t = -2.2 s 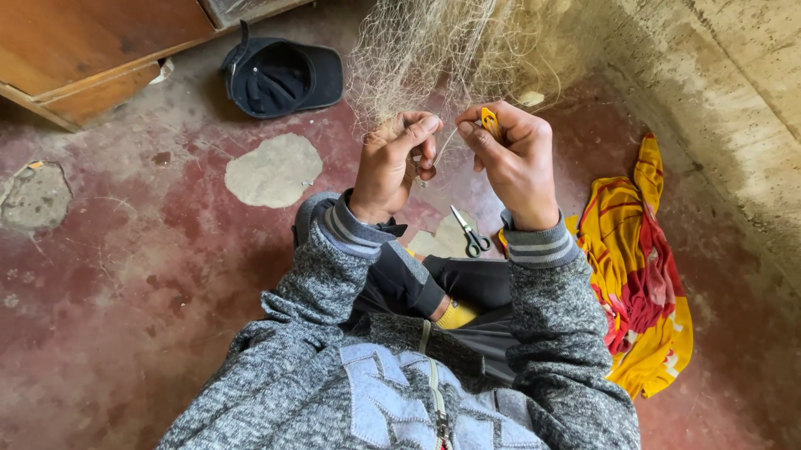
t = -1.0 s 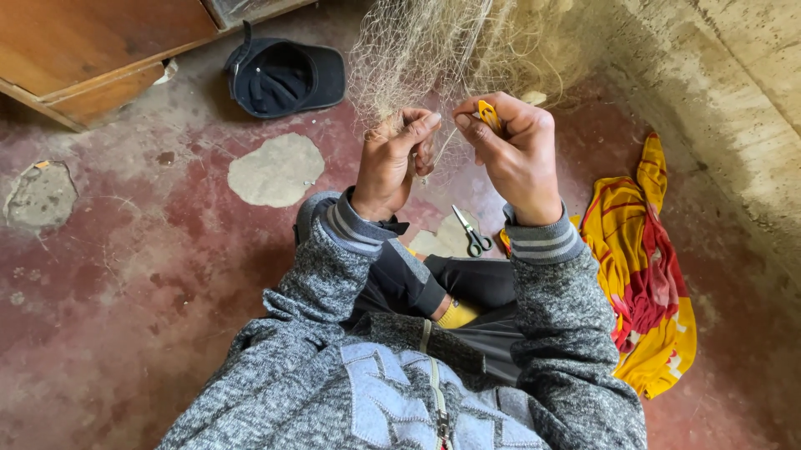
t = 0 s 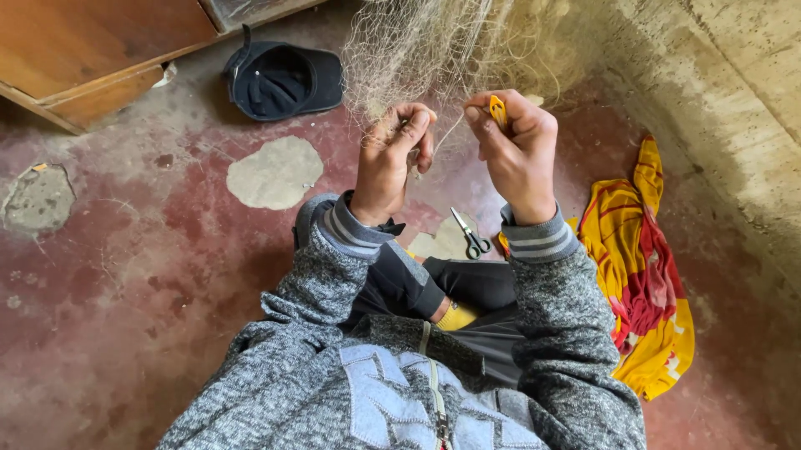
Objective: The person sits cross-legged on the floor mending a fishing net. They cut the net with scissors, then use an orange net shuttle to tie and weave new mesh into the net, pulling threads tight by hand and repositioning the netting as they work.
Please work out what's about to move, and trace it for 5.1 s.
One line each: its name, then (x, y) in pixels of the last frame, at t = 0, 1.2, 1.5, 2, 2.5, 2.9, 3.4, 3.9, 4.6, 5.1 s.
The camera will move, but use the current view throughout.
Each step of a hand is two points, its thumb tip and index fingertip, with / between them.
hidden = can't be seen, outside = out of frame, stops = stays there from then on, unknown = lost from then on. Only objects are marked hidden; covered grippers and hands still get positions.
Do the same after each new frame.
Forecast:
pale nylon fishing net: (427, 53) (438, 57) (440, 54) (439, 60) (442, 59) (444, 61) (439, 62) (430, 59) stops
orange net shuttle: (498, 112) (441, 157) (471, 146) (477, 127) (423, 185) (395, 204) (427, 197) (470, 120) (469, 127) (464, 123)
left hand: (422, 113)/(433, 118) (428, 118)/(436, 119) (436, 118)/(440, 122) (430, 114)/(440, 124) (439, 115)/(440, 116) (426, 101)/(442, 119) (432, 115)/(440, 122) (431, 115)/(440, 123) (430, 119)/(434, 132) (437, 121)/(440, 126)
right hand: (467, 111)/(466, 107) (430, 152)/(428, 138) (475, 147)/(466, 143) (465, 120)/(457, 119) (430, 182)/(412, 174) (392, 202)/(381, 198) (433, 195)/(416, 187) (475, 120)/(464, 114) (454, 126)/(453, 120) (474, 131)/(455, 96)

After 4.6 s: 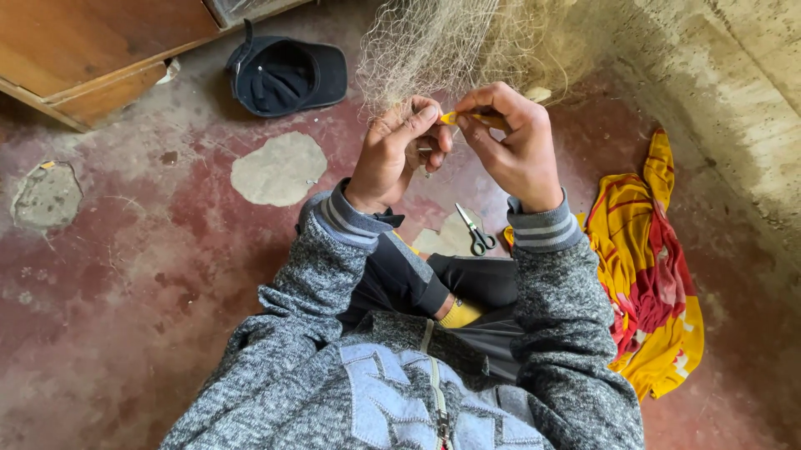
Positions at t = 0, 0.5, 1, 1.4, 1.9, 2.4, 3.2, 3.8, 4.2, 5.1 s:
orange net shuttle: (473, 119) (467, 114) (472, 115) (480, 108) (569, 164) (495, 118) (449, 110) (492, 142) (479, 94) (463, 111)
left hand: (432, 111)/(436, 124) (440, 112)/(443, 118) (438, 108)/(443, 119) (430, 106)/(436, 120) (427, 103)/(433, 114) (426, 99)/(435, 107) (436, 105)/(439, 121) (429, 97)/(440, 104) stops
right hand: (457, 117)/(456, 112) (478, 122)/(458, 86) (473, 115)/(471, 89) (500, 113)/(484, 94) (565, 171)/(566, 164) (486, 117)/(481, 103) (452, 109)/(437, 98) (503, 139)/(499, 133) (480, 98)/(472, 92) (460, 107)/(454, 105)

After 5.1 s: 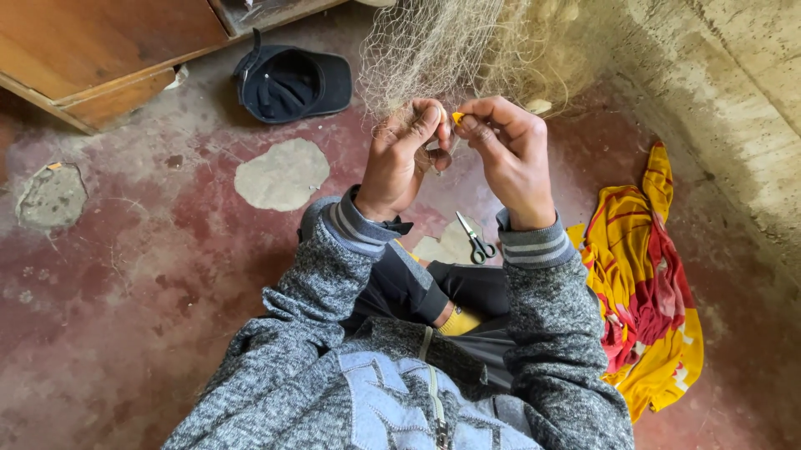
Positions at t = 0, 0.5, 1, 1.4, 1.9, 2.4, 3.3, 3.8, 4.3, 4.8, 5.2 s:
pale nylon fishing net: (437, 53) (437, 49) (432, 49) (424, 50) (425, 55) (422, 58) (415, 60) (419, 60) (418, 61) (421, 58) (403, 64)
orange net shuttle: (466, 120) (461, 122) (513, 107) (487, 105) (522, 95) (516, 121) (475, 142) (470, 153) (471, 157) (492, 156) (555, 152)
left hand: (436, 107)/(445, 116) (438, 116)/(444, 122) (430, 111)/(439, 119) (429, 106)/(436, 119) (421, 102)/(431, 120) (415, 103)/(422, 119) (422, 116)/(427, 101) (412, 112)/(421, 118) (401, 109)/(413, 112) (408, 115)/(426, 121) (404, 120)/(416, 130)
right hand: (463, 116)/(456, 115) (459, 126)/(449, 97) (535, 120)/(530, 113) (476, 134)/(462, 120) (545, 85)/(535, 75) (533, 106)/(525, 93) (489, 129)/(478, 126) (476, 133)/(468, 134) (477, 139)/(469, 140) (503, 140)/(493, 138) (568, 151)/(552, 135)

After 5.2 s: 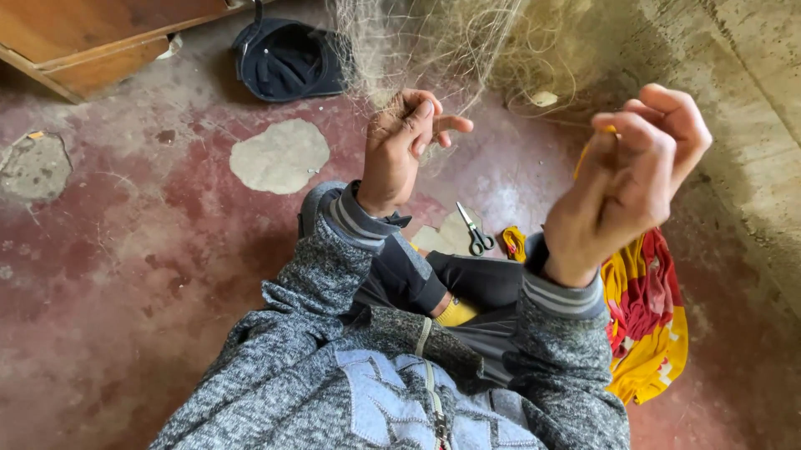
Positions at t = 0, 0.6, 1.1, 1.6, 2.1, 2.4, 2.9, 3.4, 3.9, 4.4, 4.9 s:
pale nylon fishing net: (433, 45) (429, 49) (428, 49) (425, 49) (425, 49) (420, 45) (412, 45) (415, 44) (404, 40) (408, 43) (410, 39)
orange net shuttle: (591, 148) (525, 147) (556, 129) (573, 133) (591, 88) (581, 70) (506, 96) (531, 106) (474, 62) (496, 80) (455, 100)
left hand: (425, 106)/(437, 116) (422, 105)/(434, 110) (422, 105)/(436, 106) (421, 106)/(433, 112) (420, 110)/(428, 115) (416, 108)/(424, 112) (409, 97)/(404, 123) (409, 98)/(426, 102) (412, 107)/(424, 111) stops
right hand: (604, 147)/(591, 130) (494, 147)/(493, 134) (516, 121)/(512, 119) (531, 118)/(527, 120) (562, 66)/(554, 72) (555, 51)/(547, 59) (475, 94)/(476, 106) (533, 86)/(526, 93) (478, 59)/(483, 66) (495, 85)/(477, 67) (428, 104)/(438, 103)

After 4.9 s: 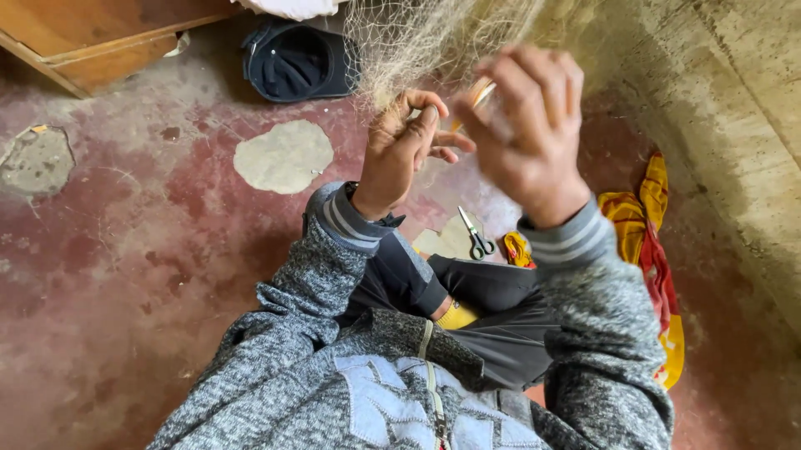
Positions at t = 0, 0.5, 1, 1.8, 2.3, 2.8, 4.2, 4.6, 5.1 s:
pale nylon fishing net: (431, 42) (467, 58) (462, 57) (452, 58) (454, 56) (457, 47) (459, 52) stops
orange net shuttle: (474, 103) (370, 239) (502, 116) (481, 114) (486, 130) (525, 120) (530, 150) (502, 150) (486, 165)
left hand: (430, 112)/(443, 118) (452, 127)/(463, 125) (459, 116)/(460, 115) (449, 121)/(454, 122) (448, 116)/(456, 118) (430, 98)/(442, 101) (433, 110)/(442, 117) (431, 116)/(440, 124) (433, 120)/(441, 128)
right hand: (448, 106)/(458, 104) (378, 236)/(366, 225) (507, 120)/(505, 106) (483, 112)/(485, 108) (486, 133)/(479, 125) (551, 112)/(553, 107) (539, 133)/(534, 123) (472, 145)/(469, 141) (467, 165)/(453, 160)

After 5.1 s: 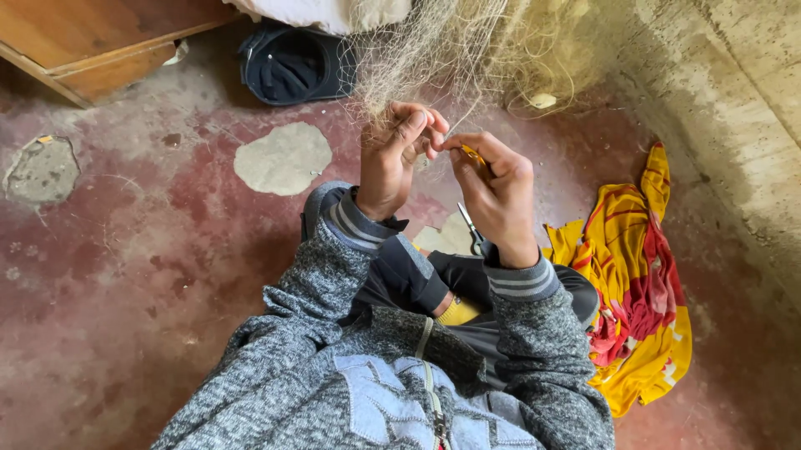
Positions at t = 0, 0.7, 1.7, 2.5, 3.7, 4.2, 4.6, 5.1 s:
pale nylon fishing net: (446, 50) (448, 54) (423, 45) (422, 43) (434, 36) (445, 6) outside outside
orange net shuttle: (474, 156) (466, 159) (480, 155) (519, 94) (508, 141) (476, 120) (471, 37) (422, 21)
left hand: (421, 114)/(429, 122) (422, 117)/(431, 126) (419, 117)/(428, 119) (424, 112)/(428, 107) (418, 105)/(411, 102) (450, 71)/(446, 63) (383, 26)/(391, 27) (355, 9)/(362, 29)
right hand: (456, 158)/(442, 152) (453, 162)/(433, 158) (467, 157)/(449, 151) (488, 86)/(482, 91) (486, 134)/(470, 134) (472, 119)/(449, 101) (478, 37)/(440, 13) (425, 17)/(414, 13)

